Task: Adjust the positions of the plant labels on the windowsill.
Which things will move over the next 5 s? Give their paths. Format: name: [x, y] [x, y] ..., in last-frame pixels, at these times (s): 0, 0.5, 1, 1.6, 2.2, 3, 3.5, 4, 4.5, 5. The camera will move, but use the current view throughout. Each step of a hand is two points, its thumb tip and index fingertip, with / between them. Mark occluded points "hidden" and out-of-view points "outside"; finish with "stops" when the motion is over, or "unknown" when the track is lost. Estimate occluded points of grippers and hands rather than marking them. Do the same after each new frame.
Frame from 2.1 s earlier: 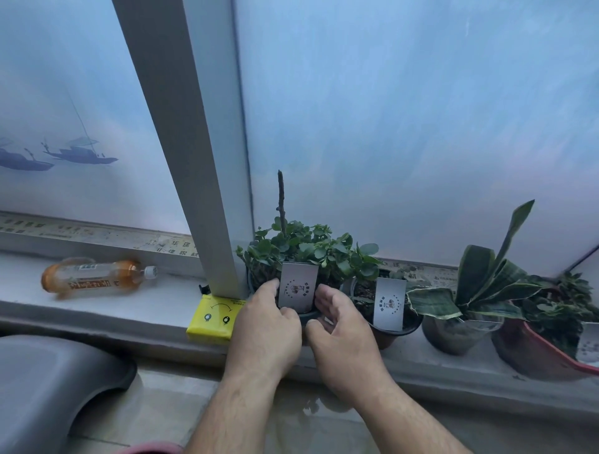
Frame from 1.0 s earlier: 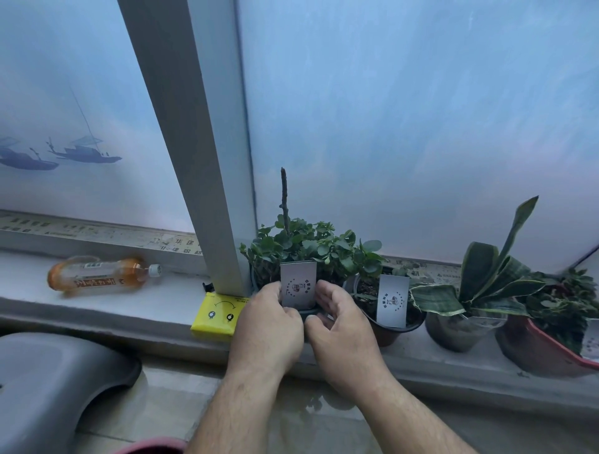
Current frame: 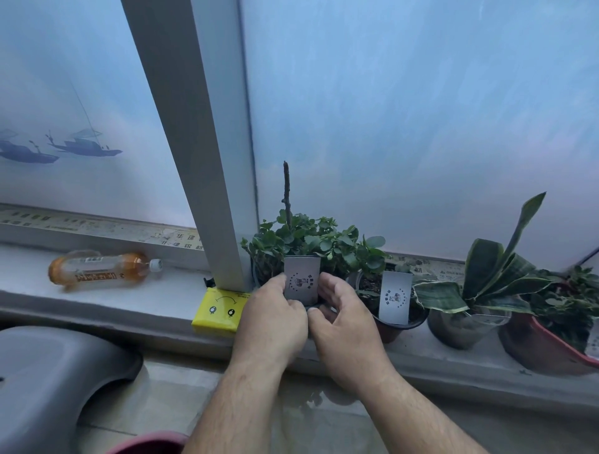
white printed plant label: [395, 297] [395, 297] [395, 297] [395, 297] [400, 291] [408, 292] [405, 292] [398, 295] stops
left hand: [290, 304]/[307, 279] [291, 305]/[307, 282] [286, 300]/[303, 287] [373, 322]/[384, 301] [402, 309]/[386, 280] [394, 311]/[386, 276] [394, 311]/[391, 278] [390, 318]/[389, 293] [398, 290]/[394, 272] [541, 335]/[535, 306]
right hand: [314, 311]/[312, 272] [315, 311]/[312, 274] [322, 312]/[321, 274] [426, 318]/[426, 294] [415, 319]/[410, 305] [426, 312]/[423, 299] [422, 313]/[419, 301] [417, 320]/[417, 308] [430, 321]/[427, 306] outside

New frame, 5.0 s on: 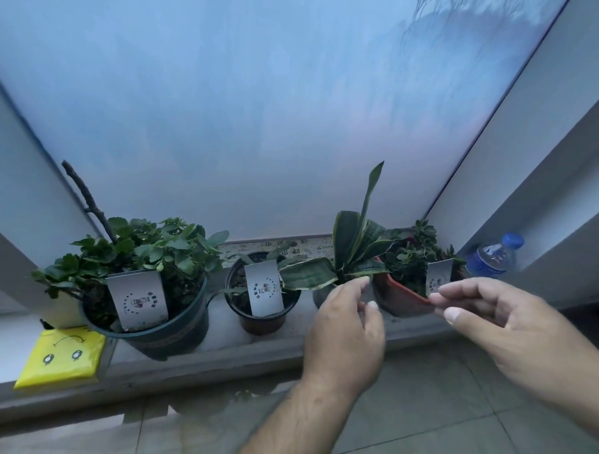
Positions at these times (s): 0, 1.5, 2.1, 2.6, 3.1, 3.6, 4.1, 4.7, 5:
left hand: [372, 297]/[370, 270] [357, 302]/[350, 272] [356, 303]/[350, 271] [351, 304]/[346, 271] [350, 303]/[344, 270] [351, 300]/[345, 268] [351, 296]/[345, 273] stops
right hand: [443, 320]/[434, 303] [381, 295]/[374, 275] [378, 292]/[374, 277] [379, 291]/[375, 275] [378, 293]/[373, 276] [383, 289]/[379, 273] [398, 296]/[388, 276] [386, 308]/[373, 277] [389, 307]/[376, 279]

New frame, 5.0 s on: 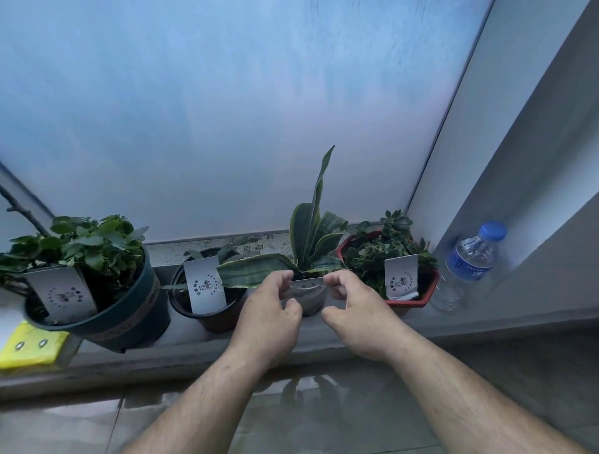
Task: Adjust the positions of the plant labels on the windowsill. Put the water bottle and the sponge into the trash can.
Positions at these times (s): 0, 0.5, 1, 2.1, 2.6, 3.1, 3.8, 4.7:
white printed plant label: [402, 276] [402, 276] [402, 276] [412, 276] [422, 275] [422, 275] hidden hidden
clear water bottle with blue cap: [468, 264] [468, 264] [468, 264] [468, 264] [468, 264] [473, 258] [324, 344] outside
left hand: [289, 299]/[292, 268] [284, 284]/[286, 257] [317, 273]/[322, 248] [392, 295]/[400, 264] [390, 284]/[384, 250] [406, 242]/[403, 217] [255, 263]/[247, 237] unknown
right hand: [325, 308]/[319, 276] [330, 296]/[325, 265] [439, 235]/[438, 227] [428, 280]/[414, 274] [441, 268]/[440, 267] [483, 239]/[481, 220] [325, 298]/[323, 272] outside

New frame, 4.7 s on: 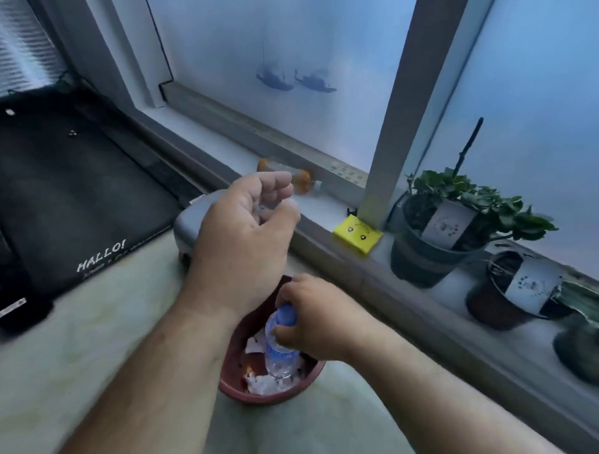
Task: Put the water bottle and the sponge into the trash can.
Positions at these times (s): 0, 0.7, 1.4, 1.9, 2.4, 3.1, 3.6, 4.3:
clear water bottle with blue cap: [282, 348] [287, 352] [287, 352] [287, 352] [287, 352] [301, 337] [340, 296] [343, 292]
yellow smiley-face sponge: [358, 233] [358, 233] [355, 235] [256, 308] [248, 332] [270, 323] [313, 284] [314, 284]
dark pink round trash can: [269, 354] [269, 354] [269, 354] [269, 354] [269, 354] [284, 324] [331, 278] [326, 275]
left hand: [292, 198]/[296, 176] [274, 194]/[278, 182] [271, 194]/[275, 188] [267, 183]/[268, 176] [258, 226]/[262, 218] [235, 284]/[235, 295] [283, 254]/[296, 251] [277, 225]/[270, 213]
right hand: [278, 322]/[284, 310] [322, 260]/[328, 265] [361, 235]/[363, 242] [268, 292]/[282, 299] [347, 310]/[347, 317] [343, 339]/[336, 347] [384, 285]/[373, 285] [382, 278]/[388, 285]

